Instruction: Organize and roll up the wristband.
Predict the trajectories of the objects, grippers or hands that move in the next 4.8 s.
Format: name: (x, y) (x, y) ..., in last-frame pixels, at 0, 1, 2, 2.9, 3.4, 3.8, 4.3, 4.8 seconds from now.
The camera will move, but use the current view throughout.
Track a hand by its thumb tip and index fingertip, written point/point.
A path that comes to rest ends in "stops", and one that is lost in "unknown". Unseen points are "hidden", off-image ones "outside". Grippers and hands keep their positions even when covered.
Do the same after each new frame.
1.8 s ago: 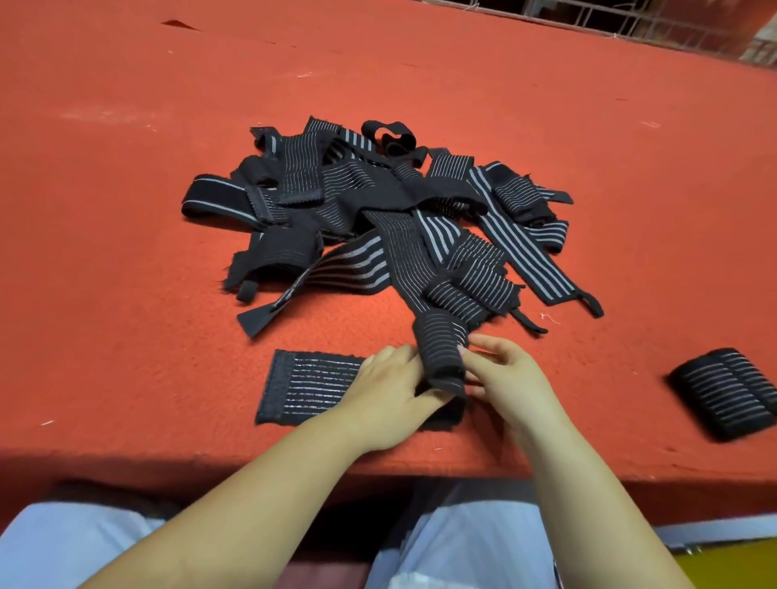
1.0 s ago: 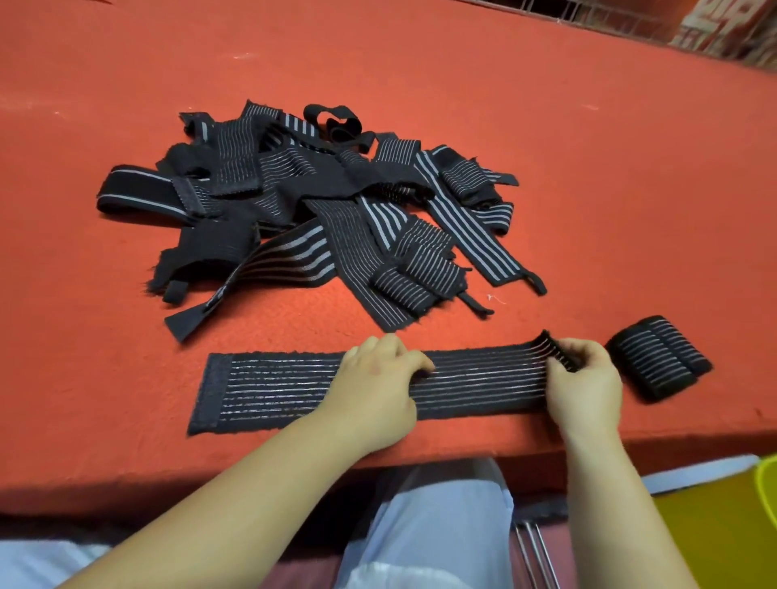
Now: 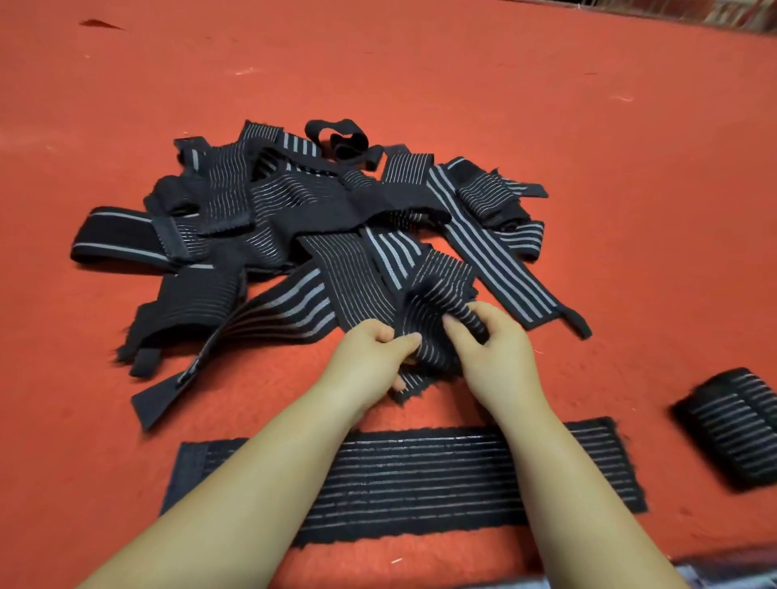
black pinstriped wristband with plain patch: (435, 313) (416, 363) (354, 335) (368, 442) (477, 560) (421, 555) (338, 506) (332, 511)
left hand: (418, 327)/(403, 347) (386, 365)/(400, 345) (357, 312)/(353, 289) (386, 432)/(383, 400) (362, 466)/(452, 406) (323, 438)/(317, 465) (203, 477)/(177, 502) (198, 476)/(172, 496)
right hand: (447, 313)/(444, 319) (418, 370)/(421, 324) (452, 273)/(464, 266) (436, 380)/(390, 416) (477, 447)/(443, 433) (368, 489)/(392, 489) (241, 449)/(285, 445) (243, 451)/(278, 448)

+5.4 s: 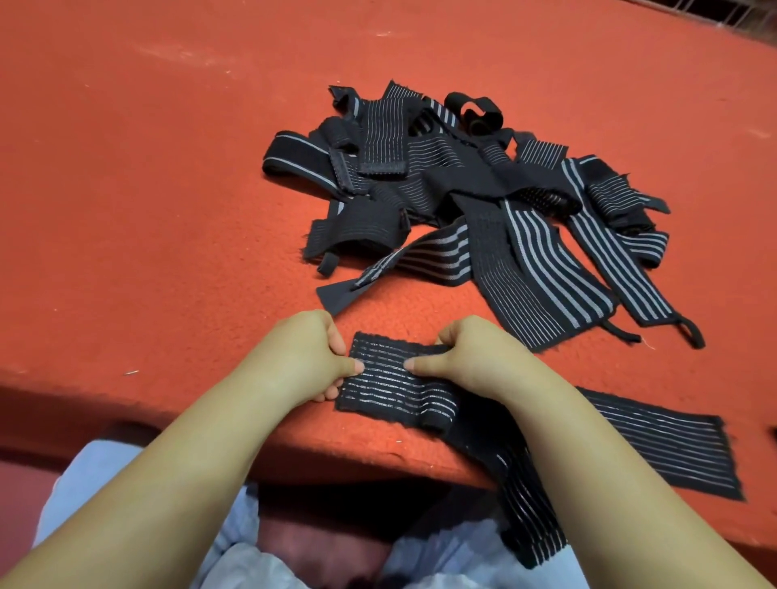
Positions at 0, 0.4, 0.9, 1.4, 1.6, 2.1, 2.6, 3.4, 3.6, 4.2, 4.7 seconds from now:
black pinstriped wristband with plain patch: (480, 423) (519, 410) (514, 412) (520, 412) (519, 415) (518, 415) (521, 436) (404, 420) (405, 425) (412, 424) (413, 425)
left hand: (359, 362)/(341, 349) (361, 362)/(347, 353) (521, 406)/(483, 373) (516, 405)/(481, 380) (573, 406)/(580, 387) (527, 402)/(527, 379) (363, 362)/(341, 371) (419, 345)/(418, 336) (408, 345)/(422, 330) (416, 359)/(418, 339) (406, 352)/(414, 333)
right hand: (399, 365)/(436, 368) (512, 393)/(555, 388) (516, 399)/(569, 393) (662, 432)/(681, 430) (640, 428)/(673, 423) (612, 389)/(626, 378) (462, 386)/(489, 374) (432, 345)/(427, 342) (441, 346)/(439, 349) (456, 362)/(462, 343) (464, 339)/(449, 355)

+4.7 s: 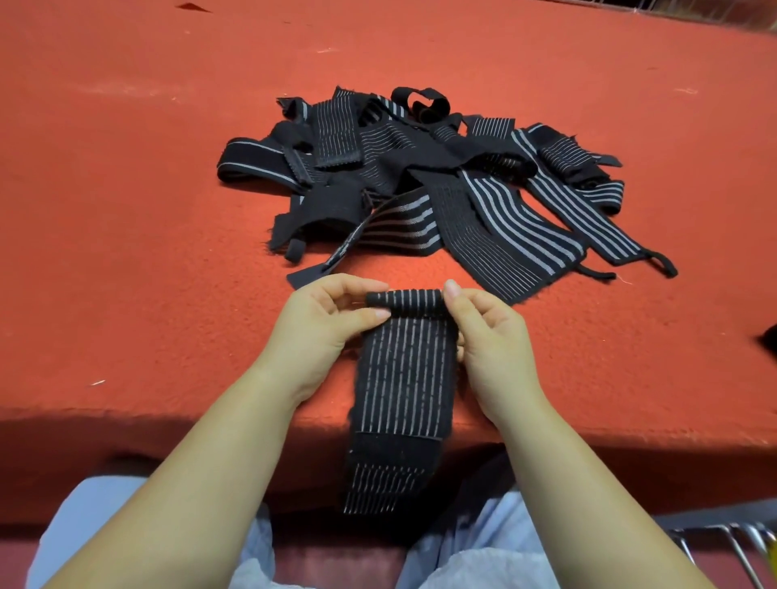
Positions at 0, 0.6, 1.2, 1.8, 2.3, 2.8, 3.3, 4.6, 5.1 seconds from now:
black pinstriped wristband with plain patch: (404, 383) (406, 378) (402, 366) (401, 354) (399, 361) (403, 361) (456, 382) (470, 408) (467, 398)
left hand: (385, 314)/(389, 289) (393, 315)/(406, 289) (386, 315)/(395, 288) (388, 308)/(399, 279) (397, 301)/(406, 278) (390, 333)/(391, 296) (434, 401)/(457, 342) (474, 369)/(469, 356) unknown
right hand: (440, 286)/(428, 305) (430, 313)/(437, 291) (423, 305)/(425, 287) (421, 307)/(426, 291) (430, 325)/(429, 286) (412, 302)/(413, 291) (476, 341)/(450, 339) (499, 358)/(460, 326) unknown

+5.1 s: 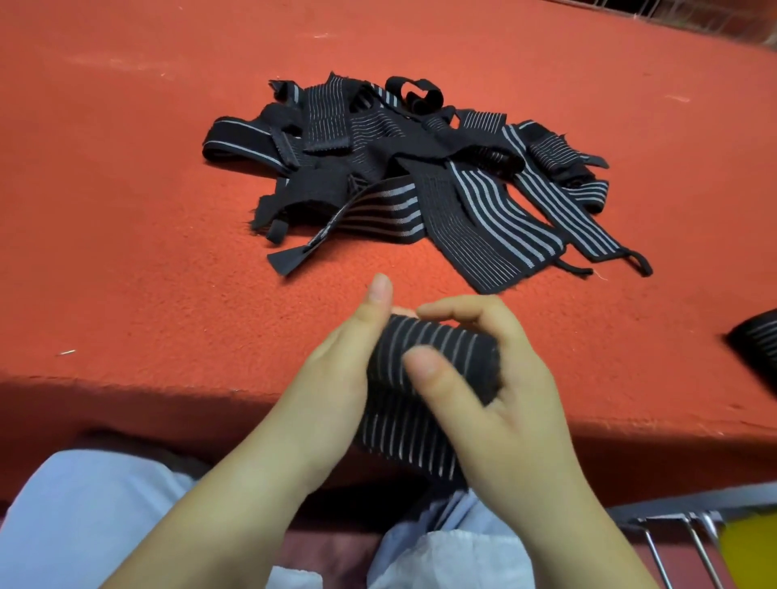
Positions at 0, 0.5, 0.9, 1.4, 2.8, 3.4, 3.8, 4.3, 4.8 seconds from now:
black pinstriped wristband with plain patch: (429, 372) (426, 361) (445, 367) (431, 361) (465, 218) (719, 302) (767, 351) (769, 357) hidden

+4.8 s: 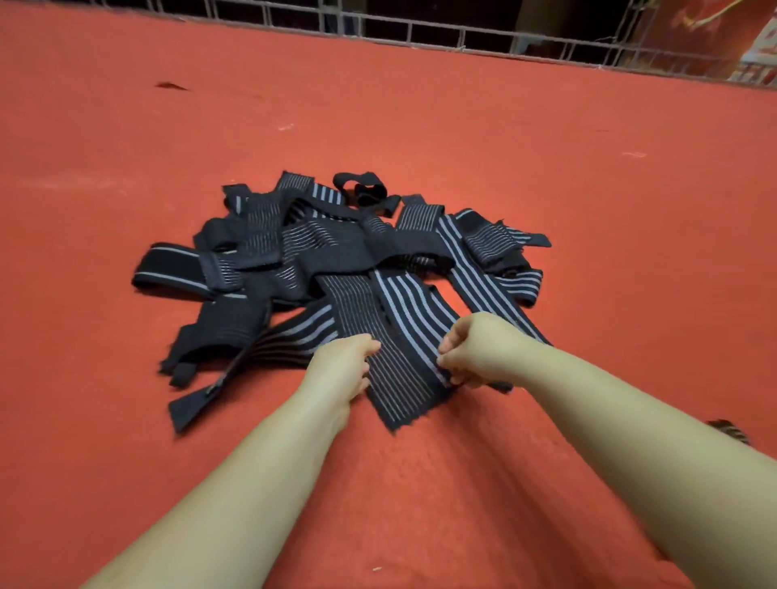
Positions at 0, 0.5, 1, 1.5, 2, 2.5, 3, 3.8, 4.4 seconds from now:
black pinstriped wristband with velcro end: (381, 346) (376, 336) (387, 281) (432, 316) (390, 432) (328, 492) (439, 499) (414, 499) (414, 499)
left hand: (378, 343)/(382, 340) (377, 346)/(385, 344) (376, 298)/(395, 295) (429, 314)/(444, 293) (342, 389)/(345, 402) (224, 458)/(227, 424) (358, 473)/(383, 436) (326, 292)/(337, 282) (283, 256)/(270, 271)
right hand: (444, 364)/(447, 358) (381, 345)/(400, 346) (421, 284)/(419, 267) (413, 284)/(402, 299) (364, 413)/(367, 404) (383, 471)/(408, 445) (546, 495)/(567, 478) (397, 342)/(405, 335) (363, 256)/(360, 255)

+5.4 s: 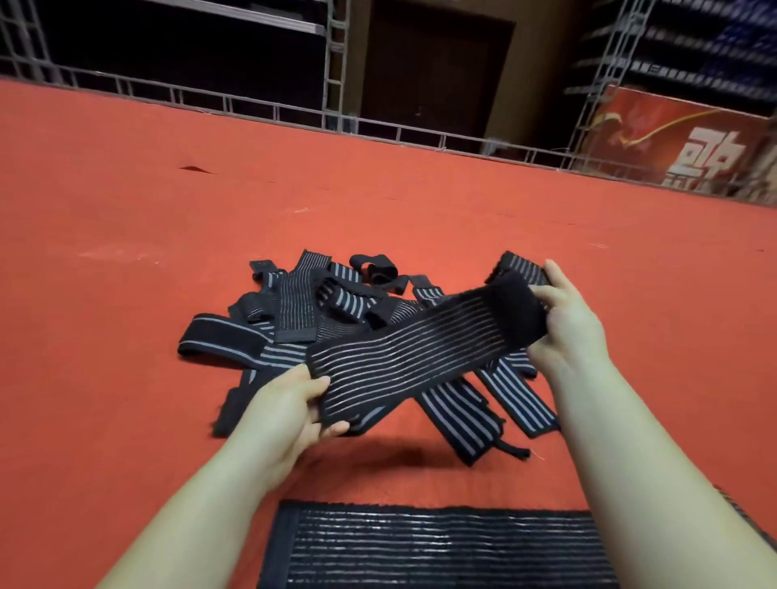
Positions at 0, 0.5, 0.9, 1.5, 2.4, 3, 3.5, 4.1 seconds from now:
black pinstriped wristband with plain patch: (437, 340) (427, 428) (423, 487) (396, 488) (467, 562) (417, 567) (417, 567) (440, 550)
left hand: (330, 379)/(349, 364) (414, 431)/(418, 399) (395, 485)/(419, 458) (366, 486)/(385, 454) (407, 491)/(407, 518) (288, 527)/(272, 546) (287, 533)/(265, 551) (278, 529)/(260, 518)
right hand: (520, 291)/(538, 254) (450, 417)/(488, 378) (412, 410)/(402, 397) (412, 400)/(415, 402) (402, 481)/(405, 467) (317, 513)/(357, 518) (316, 522)/(352, 521) (499, 541)/(533, 524)

